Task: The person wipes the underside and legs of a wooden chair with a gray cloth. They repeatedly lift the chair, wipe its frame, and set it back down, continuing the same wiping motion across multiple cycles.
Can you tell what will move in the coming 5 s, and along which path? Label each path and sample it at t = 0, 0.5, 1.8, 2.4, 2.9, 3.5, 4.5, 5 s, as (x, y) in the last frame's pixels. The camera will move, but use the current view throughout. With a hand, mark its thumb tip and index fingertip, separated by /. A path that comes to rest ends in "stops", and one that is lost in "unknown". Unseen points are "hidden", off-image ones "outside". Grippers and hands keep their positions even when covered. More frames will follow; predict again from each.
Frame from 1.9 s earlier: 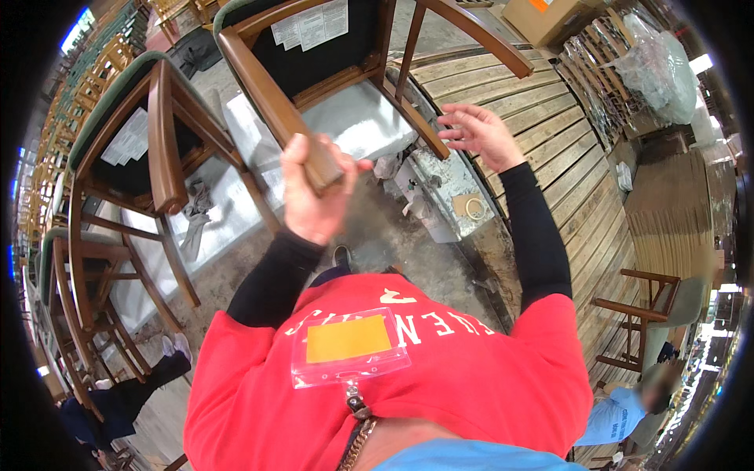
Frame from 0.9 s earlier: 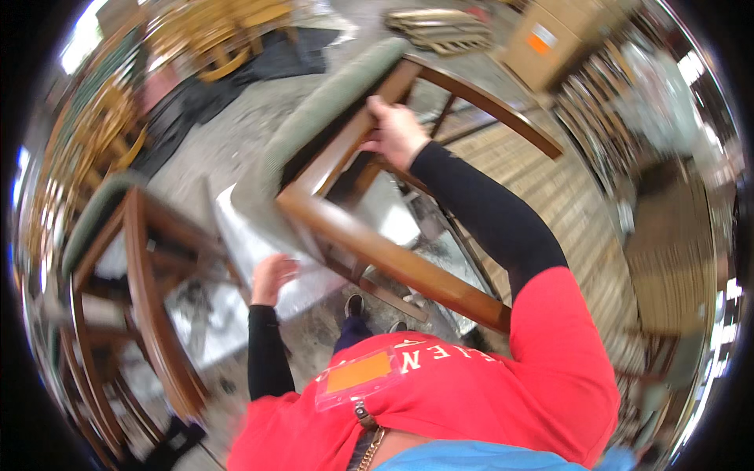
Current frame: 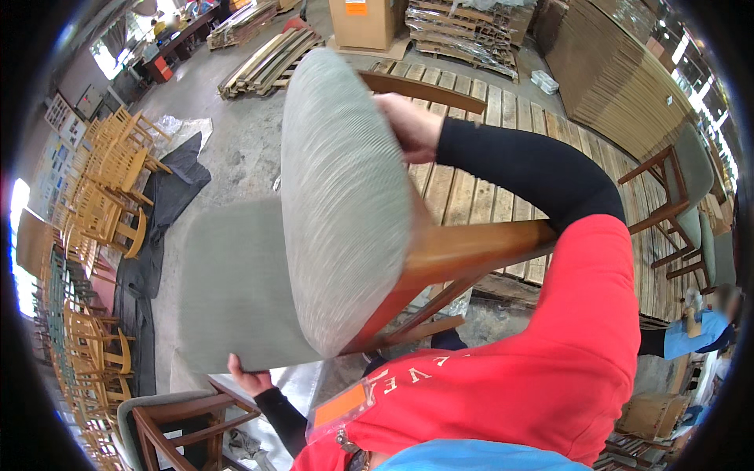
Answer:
wooden chair with green cushion: (342, 230) (467, 103) (479, 100) stops
wooden chair with green cushion: (183, 430) (183, 430) (183, 430) (183, 430) (183, 430) (198, 447) (210, 327) (220, 310)
left hand: (227, 355)/(230, 340) (343, 50)/(339, 44) (389, 439)/(399, 445) outside outside outside (219, 447)/(217, 444) outside
right hand: (358, 108)/(345, 123) (535, 98)/(524, 102) (449, 298)/(439, 299) (360, 380)/(356, 375) (284, 412)/(283, 409) (173, 441)/(181, 437) (245, 212)/(232, 236) (314, 424)/(312, 422)

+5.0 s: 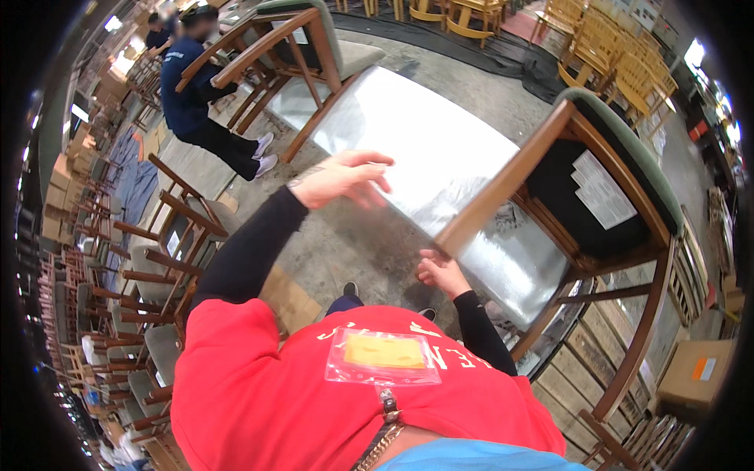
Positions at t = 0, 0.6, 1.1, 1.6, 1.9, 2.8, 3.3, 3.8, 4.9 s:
wooden chair with green cushion: (292, 57) (292, 57) (288, 50) (286, 44) (301, 43) (432, 103) (440, 104) (441, 105) (406, 80)
gray cloth: (507, 218) hidden hidden hidden hidden hidden hidden (467, 275) (347, 150)
left hand: (382, 164)/(393, 164) (190, 87)/(195, 93) (198, 71)/(194, 69) (207, 69)/(212, 65) (201, 71)/(210, 62) (283, 79)/(295, 76) (275, 79)/(293, 72) (277, 82)/(293, 74) (291, 76)/(309, 72)
right hand: (427, 259)/(425, 252) (447, 234)/(447, 235) (335, 67)/(334, 72) (275, 39)/(280, 46) (304, 36)/(306, 43) (509, 138)/(484, 127) (495, 227)/(518, 223) (477, 263)/(476, 271) (357, 245)/(409, 242)

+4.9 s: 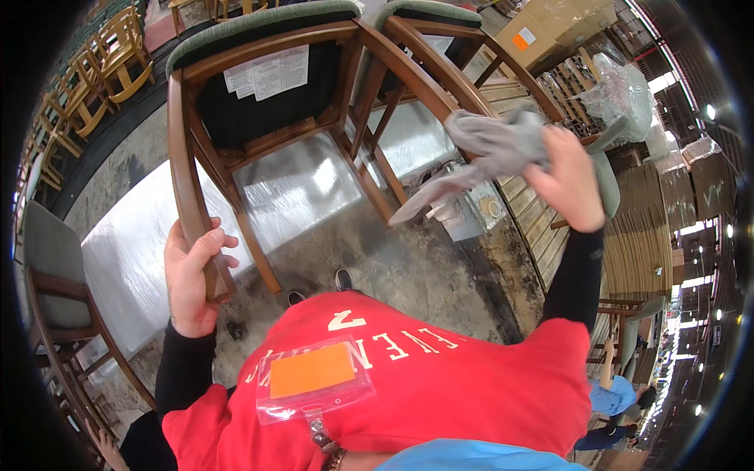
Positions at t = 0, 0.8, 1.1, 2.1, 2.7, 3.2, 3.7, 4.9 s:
wooden chair with green cushion: (277, 112) (272, 100) (272, 100) (262, 113) (284, 101) (284, 101) (284, 101) (251, 110)
gray cloth: (495, 144) (347, 54) (404, 106) (238, 73) (167, 99) (173, 221) (197, 281) (182, 134)
left hand: (218, 233)/(206, 213) (219, 251)/(203, 219) (213, 246)/(202, 219) (165, 240)/(168, 218) (202, 339)/(152, 307) (159, 327)/(96, 293) (159, 320)/(100, 260) (216, 249)/(180, 219)
right hand: (529, 170)/(532, 143) (357, 43)/(375, 28) (428, 113)/(429, 69) (273, 60)/(250, 23) (161, 106)/(155, 93) (181, 240)/(168, 188) (200, 292)/(192, 227) (176, 175)/(186, 142)

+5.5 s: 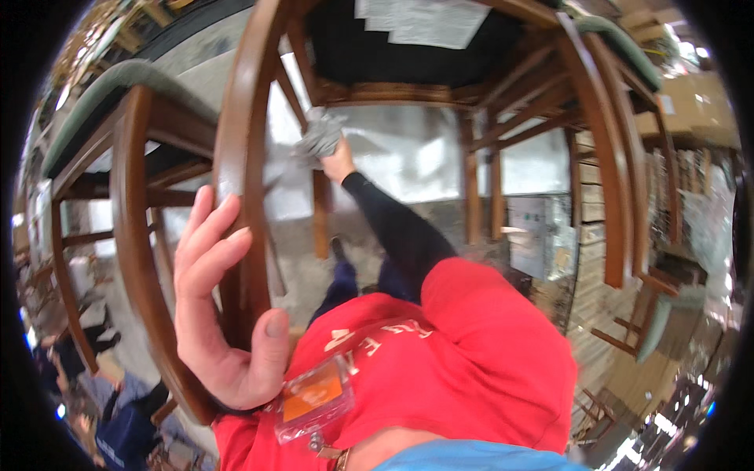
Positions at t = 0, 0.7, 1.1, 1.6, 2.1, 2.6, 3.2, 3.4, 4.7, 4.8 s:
wooden chair with green cushion: (406, 65) (508, 79) (502, 82) (496, 112) (410, 116) (389, 124) (469, 66) (491, 57) (511, 70) (511, 65)
gray cloth: (319, 135) (523, 107) (513, 102) (485, 146) (482, 250) (303, 211) (496, 68) (525, 48) (471, 116) (469, 116)
left hand: (286, 316)/(244, 227) (246, 318)/(220, 241) (228, 294)/(207, 226) (224, 307)/(210, 231) (259, 291)/(246, 222) (271, 312)/(253, 232) (272, 303)/(256, 241) (266, 306)/(247, 246) (254, 317)/(228, 247) (254, 315)/(231, 247)
right hand: (323, 139)/(330, 122) (512, 107)/(534, 105) (505, 108)/(522, 101) (472, 154)/(482, 151) (462, 262)/(465, 261) (324, 229)/(314, 221) (523, 80)/(512, 65) (532, 42)/(522, 34) (478, 102)/(470, 106) (490, 107)/(470, 110)

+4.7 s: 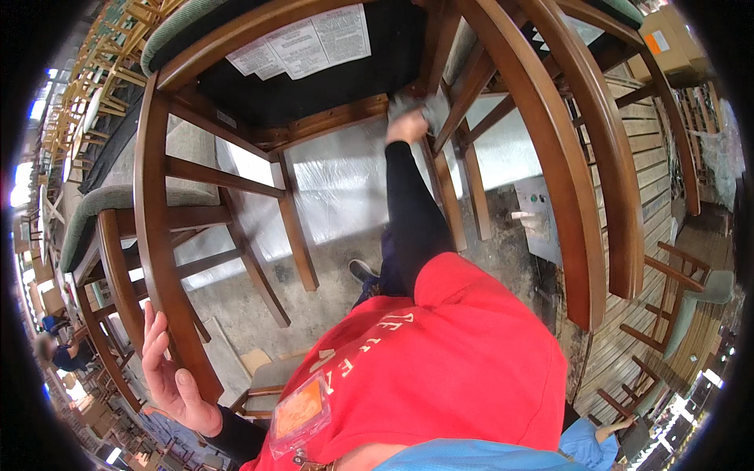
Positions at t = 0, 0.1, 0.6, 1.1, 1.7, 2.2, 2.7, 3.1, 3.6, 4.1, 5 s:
wooden chair with green cushion: (324, 92) (320, 87) (309, 94) (286, 100) (292, 91) (280, 91) (277, 98) (254, 111) (264, 112) (238, 133) (296, 97)
gray cloth: (418, 112) (418, 111) (423, 17) (365, 137) outside outside (232, 106) (237, 100) (246, 119) (296, 143) (380, 114)
left hand: (180, 376)/(164, 334) (181, 375)/(164, 334) (199, 364)/(176, 328) (205, 361)/(161, 302) (207, 368)/(165, 303) (212, 376)/(170, 311) (215, 385)/(175, 321) (216, 383)/(177, 323) (219, 385)/(174, 332) (214, 382)/(178, 327) (209, 380)/(167, 319)
right hand: (420, 94)/(416, 100) (436, 95)/(419, 105) outside/(389, 10) (352, 111)/(363, 100) outside outside (225, 143)/(205, 139) (215, 149)/(215, 143) (244, 156)/(233, 159) (282, 161)/(268, 155) (352, 112)/(367, 108)

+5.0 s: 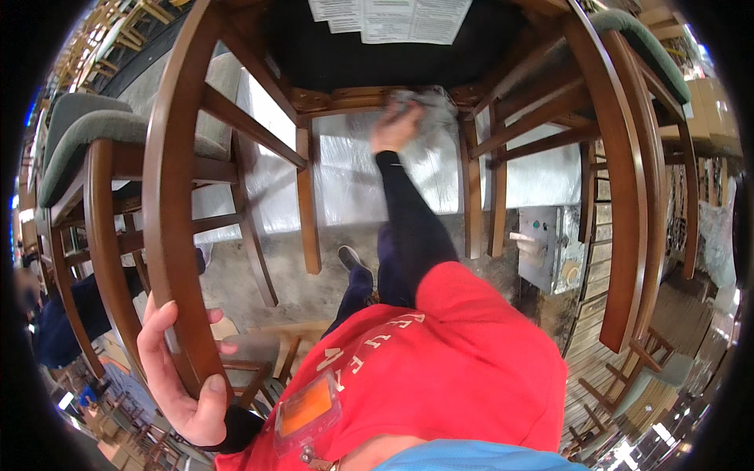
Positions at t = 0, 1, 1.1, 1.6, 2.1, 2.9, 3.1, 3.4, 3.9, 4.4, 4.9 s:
wooden chair with green cushion: (383, 65) (378, 67) (382, 68) (377, 67) (385, 69) (367, 67) (363, 67) (350, 69) (306, 80) (277, 104) (266, 112)
gray cloth: (422, 108) (411, 93) (462, 85) (454, 99) (434, 108) (414, 101) (337, 103) (298, 97) (317, 108) (313, 107) (301, 116)
left hand: (212, 382)/(161, 298) (214, 379)/(171, 297) (213, 381)/(174, 299) (213, 383)/(173, 299) (211, 377)/(169, 300) (217, 386)/(176, 312) (214, 381)/(175, 308) (219, 386)/(184, 312) (220, 380)/(188, 308) stops
right hand: (394, 99)/(409, 100) (422, 79)/(435, 87) (449, 71)/(468, 76) (446, 97)/(457, 88) (407, 107)/(424, 97) (382, 99)/(395, 88) (307, 120)/(312, 107) (283, 102)/(291, 95) (310, 126)/(313, 114) (312, 132)/(306, 118) (303, 131)/(312, 124)

